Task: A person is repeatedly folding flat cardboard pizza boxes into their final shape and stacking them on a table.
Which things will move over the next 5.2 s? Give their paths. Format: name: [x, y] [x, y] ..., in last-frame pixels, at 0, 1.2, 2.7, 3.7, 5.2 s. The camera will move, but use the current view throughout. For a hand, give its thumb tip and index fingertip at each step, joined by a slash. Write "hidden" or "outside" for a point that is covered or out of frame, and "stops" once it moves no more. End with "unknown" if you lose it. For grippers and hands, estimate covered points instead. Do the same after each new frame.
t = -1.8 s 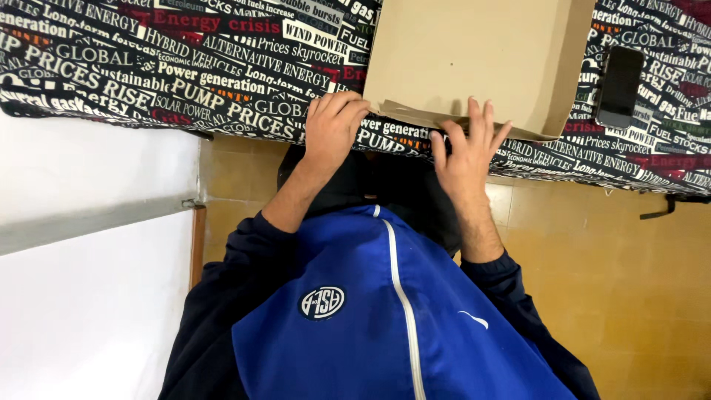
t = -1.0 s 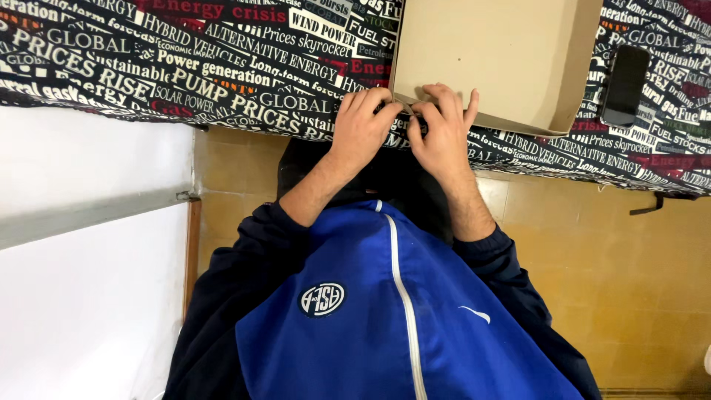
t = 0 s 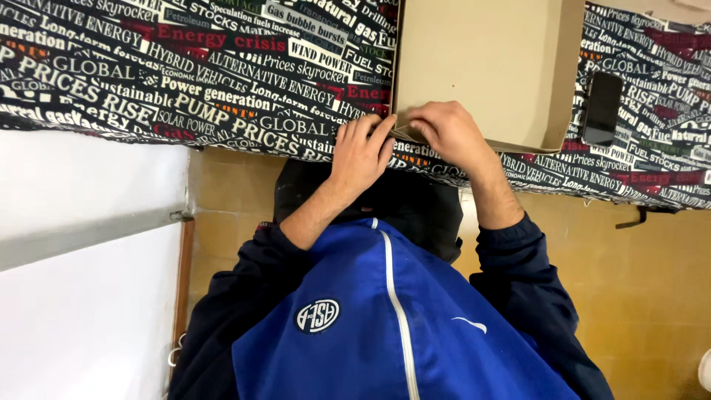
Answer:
brown cardboard pizza box: [487, 62] [486, 56] [519, 82] [508, 46] outside
left hand: [393, 137]/[395, 116] [391, 137]/[391, 116] [443, 168]/[429, 114] [421, 108]/[409, 89] [349, 125]/[350, 111]
right hand: [409, 122]/[403, 115] [412, 119]/[403, 119] [607, 162]/[605, 165] [554, 139]/[571, 116] outside

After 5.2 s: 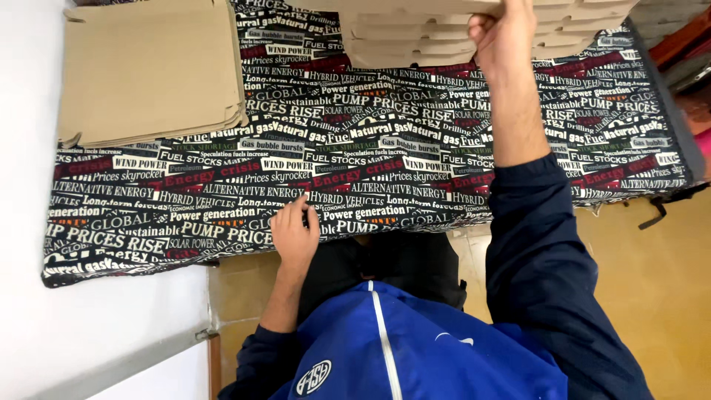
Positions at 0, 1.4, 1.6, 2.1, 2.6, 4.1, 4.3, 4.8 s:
brown cardboard pizza box: [152, 71] [152, 71] [152, 71] [147, 76] [148, 80] [378, 148] [401, 148] [416, 144]
left hand: [310, 208]/[307, 197] [307, 208]/[307, 201] [276, 187]/[274, 178] [211, 124]/[206, 109] [192, 112]/[204, 110] [345, 236]/[358, 227] [316, 235]/[326, 221] [354, 221]/[358, 211]

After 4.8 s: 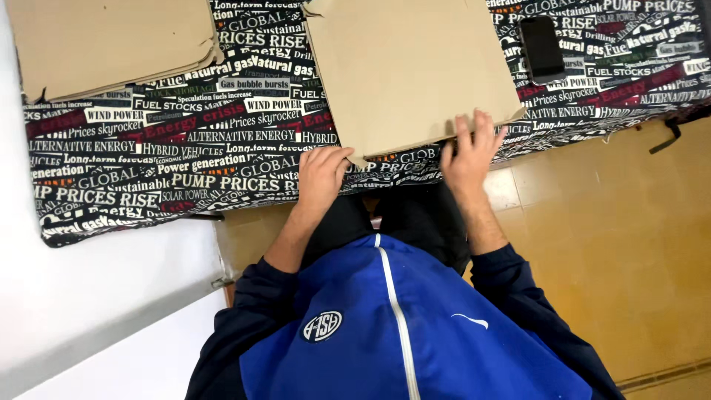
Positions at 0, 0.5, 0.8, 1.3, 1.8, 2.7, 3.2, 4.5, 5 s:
brown cardboard pizza box: [411, 64] [412, 65] [412, 69] [412, 70] [409, 73] [413, 72] [400, 79] [433, 83] [435, 84]
left hand: [348, 160]/[352, 148] [339, 156]/[336, 154] [339, 155]/[337, 153] [349, 153]/[344, 152] [353, 149]/[349, 150] [339, 138]/[343, 119] [340, 127]/[339, 122] [363, 168]/[365, 163] [373, 160]/[373, 158]
right hand: [452, 141]/[458, 118] [384, 154]/[386, 135] [382, 158]/[381, 135] [370, 145]/[372, 143] [373, 147]/[373, 147] [372, 156]/[370, 148] [430, 170]/[425, 167] [439, 159]/[429, 149] [422, 169]/[426, 141]

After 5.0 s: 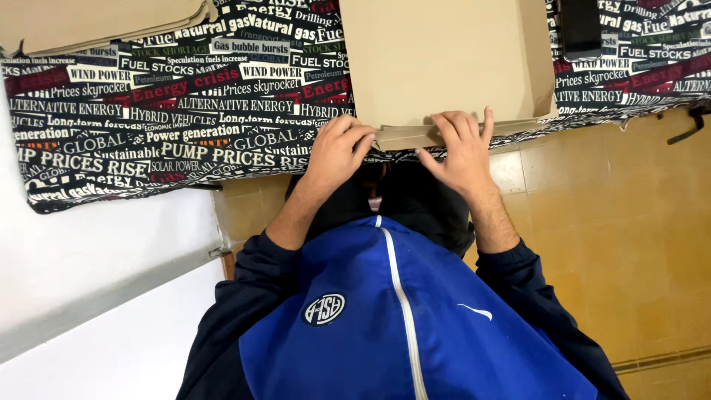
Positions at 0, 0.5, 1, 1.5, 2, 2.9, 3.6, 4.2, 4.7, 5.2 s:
brown cardboard pizza box: [447, 51] [448, 52] [450, 50] [450, 50] [452, 49] [449, 51] [449, 47] [418, 56] [464, 51] [461, 53]
left hand: [373, 135]/[373, 133] [376, 138]/[374, 136] [390, 134]/[382, 130] [352, 142]/[358, 136] [379, 137]/[375, 136] [374, 140]/[369, 140] [375, 137]/[374, 129] [379, 130]/[383, 128] [385, 145]/[390, 137] [355, 110]/[356, 107]
right hand: [426, 148]/[432, 117] [400, 132]/[405, 133] [402, 150]/[404, 128] [402, 150]/[407, 140] [401, 136]/[407, 133] [394, 136]/[402, 139] [397, 139]/[392, 125] [473, 153]/[462, 141] [445, 143]/[458, 120] [404, 131]/[396, 120]

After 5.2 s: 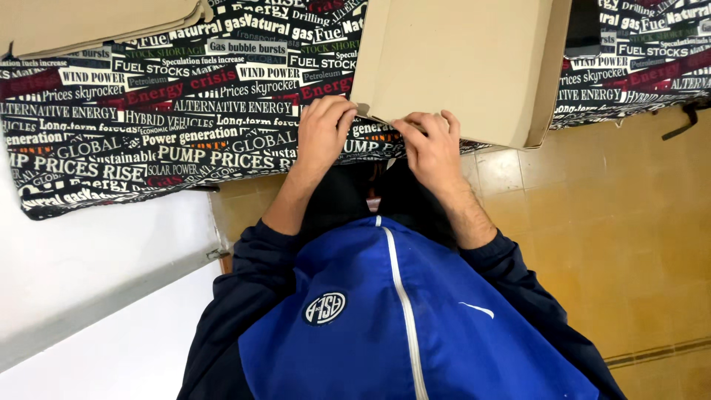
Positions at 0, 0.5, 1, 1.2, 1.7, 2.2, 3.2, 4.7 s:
brown cardboard pizza box: [461, 53] [459, 51] [463, 44] [464, 47] [462, 54] [423, 47] [462, 42] [481, 32]
left hand: [354, 111]/[355, 109] [359, 111]/[360, 110] [383, 113]/[377, 110] [388, 110]/[381, 106] [354, 105]/[375, 76] [372, 115]/[372, 107] [360, 100]/[359, 98] [380, 103]/[378, 91]
right hand: [404, 133]/[396, 122] [386, 139]/[402, 97] [390, 140]/[398, 101] [397, 132]/[399, 110] [383, 133]/[379, 127] [467, 157]/[454, 151] [392, 116]/[399, 114] [390, 105]/[392, 100]

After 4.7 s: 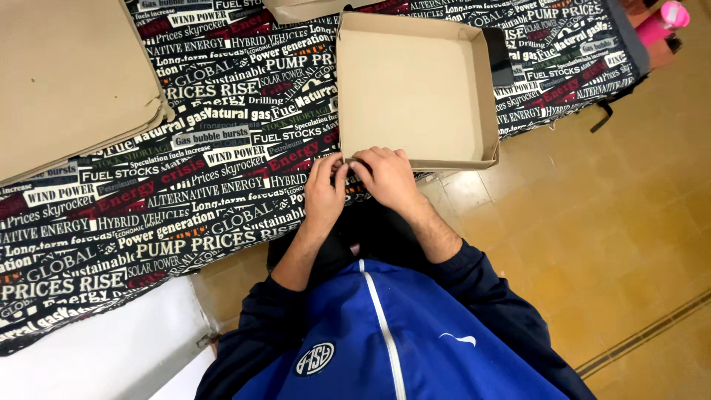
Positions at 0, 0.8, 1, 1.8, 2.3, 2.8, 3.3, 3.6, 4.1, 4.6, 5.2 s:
brown cardboard pizza box: [416, 91] [414, 87] [413, 82] [414, 80] [420, 78] [471, 98] [440, 103] [432, 89] [426, 89] [426, 89] [420, 96]
left hand: [344, 163]/[340, 153] [344, 165]/[347, 153] [342, 167]/[348, 152] [350, 166]/[349, 152] [360, 172]/[355, 165] [386, 195]/[373, 169] [382, 178]/[358, 140] [371, 153]/[352, 123] [365, 157]/[354, 136] [378, 154]/[358, 133] [384, 171]/[372, 148]
right hand: [354, 163]/[354, 157] [360, 159]/[338, 148] [356, 155]/[339, 145] [370, 142]/[364, 146] [481, 57]/[477, 57] [575, 132]/[581, 144] [521, 165]/[520, 170] [502, 153]/[512, 140] [469, 165]/[490, 142] [454, 171]/[489, 138] [484, 149]/[495, 144]

